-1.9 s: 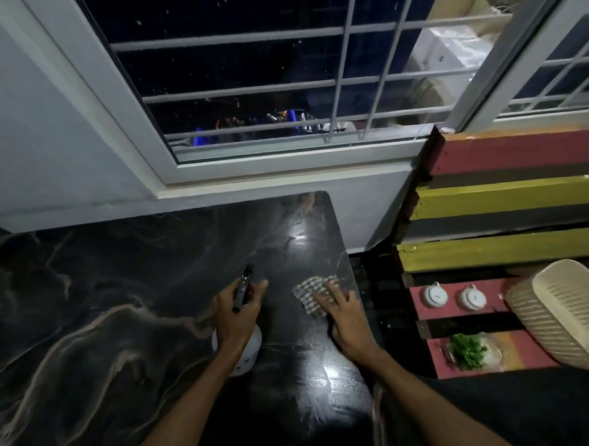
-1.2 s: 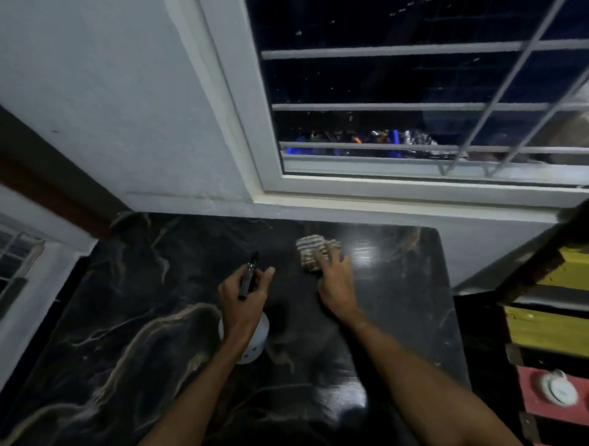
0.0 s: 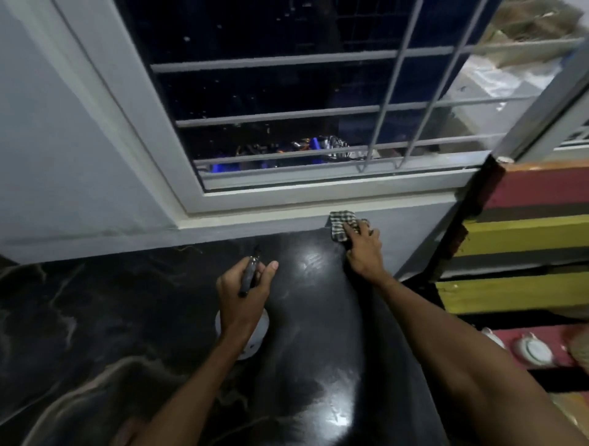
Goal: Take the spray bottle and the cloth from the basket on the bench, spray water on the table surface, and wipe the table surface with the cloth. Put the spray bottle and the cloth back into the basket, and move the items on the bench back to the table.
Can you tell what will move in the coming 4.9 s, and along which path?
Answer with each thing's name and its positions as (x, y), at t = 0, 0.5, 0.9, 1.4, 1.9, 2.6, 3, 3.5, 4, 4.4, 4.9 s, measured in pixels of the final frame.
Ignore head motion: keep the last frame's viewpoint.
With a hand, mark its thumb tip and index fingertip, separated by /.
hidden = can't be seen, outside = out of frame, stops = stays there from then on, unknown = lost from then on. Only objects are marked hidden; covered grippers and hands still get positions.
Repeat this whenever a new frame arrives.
white spray bottle with black nozzle: (244, 316) (299, 390) outside outside outside outside outside outside outside stops
checkered cloth: (344, 225) (375, 296) (321, 383) outside outside outside outside outside outside outside outside
left hand: (273, 262)/(262, 280) (324, 321)/(314, 345) (252, 435)/outside outside outside outside outside outside outside (538, 346)/(546, 340) (506, 366)/(480, 334)
right hand: (352, 253)/(347, 227) (405, 333)/(380, 299) outside/(316, 400) outside outside outside outside outside outside outside (521, 361)/(540, 340)

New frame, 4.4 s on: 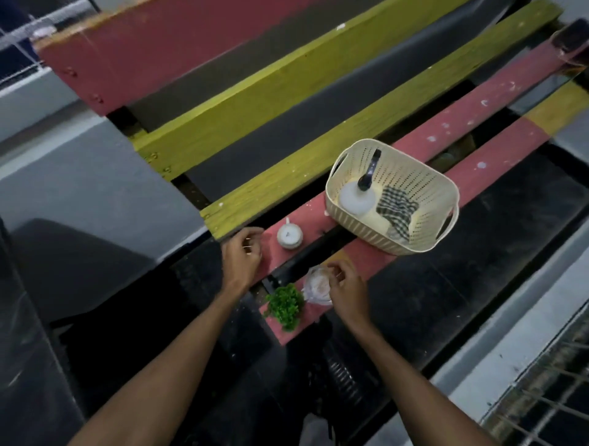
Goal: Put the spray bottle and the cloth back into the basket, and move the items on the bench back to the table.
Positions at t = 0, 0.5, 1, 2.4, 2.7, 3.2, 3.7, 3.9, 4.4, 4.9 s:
white teacup: hidden (247, 255) (167, 281) outside outside outside stops
white teacup: (290, 235) (288, 236) (246, 244) outside outside outside stops
left hand: (256, 243)/(263, 232) (265, 268)/(240, 248) (191, 286)/(164, 269) outside outside outside (16, 440)/outside (214, 377)/(196, 325) (299, 332)/(271, 295) (283, 319)/(271, 297)
right hand: (332, 277)/(327, 268) (278, 254)/(295, 222) (230, 259)/(247, 239) outside outside outside (103, 389)/(129, 344) (294, 324)/(299, 300) (329, 297)/(340, 280) (339, 288)/(337, 283)

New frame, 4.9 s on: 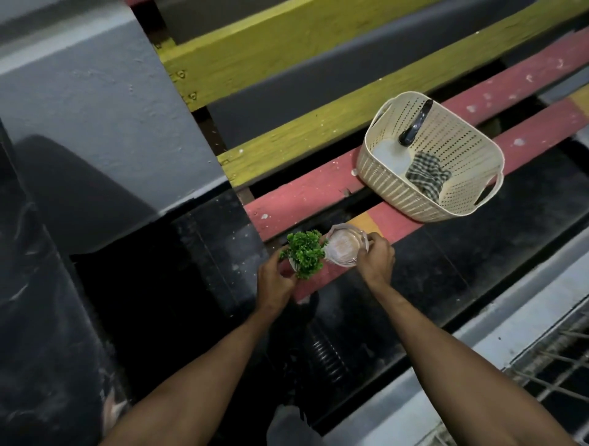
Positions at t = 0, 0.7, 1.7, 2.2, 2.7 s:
small green potted plant: (305, 253) outside outside outside outside
clear glass ashtray: (346, 246) outside outside outside outside
left hand: (305, 271)/(294, 248) outside outside outside outside
right hand: (365, 247)/(362, 242) outside outside outside outside

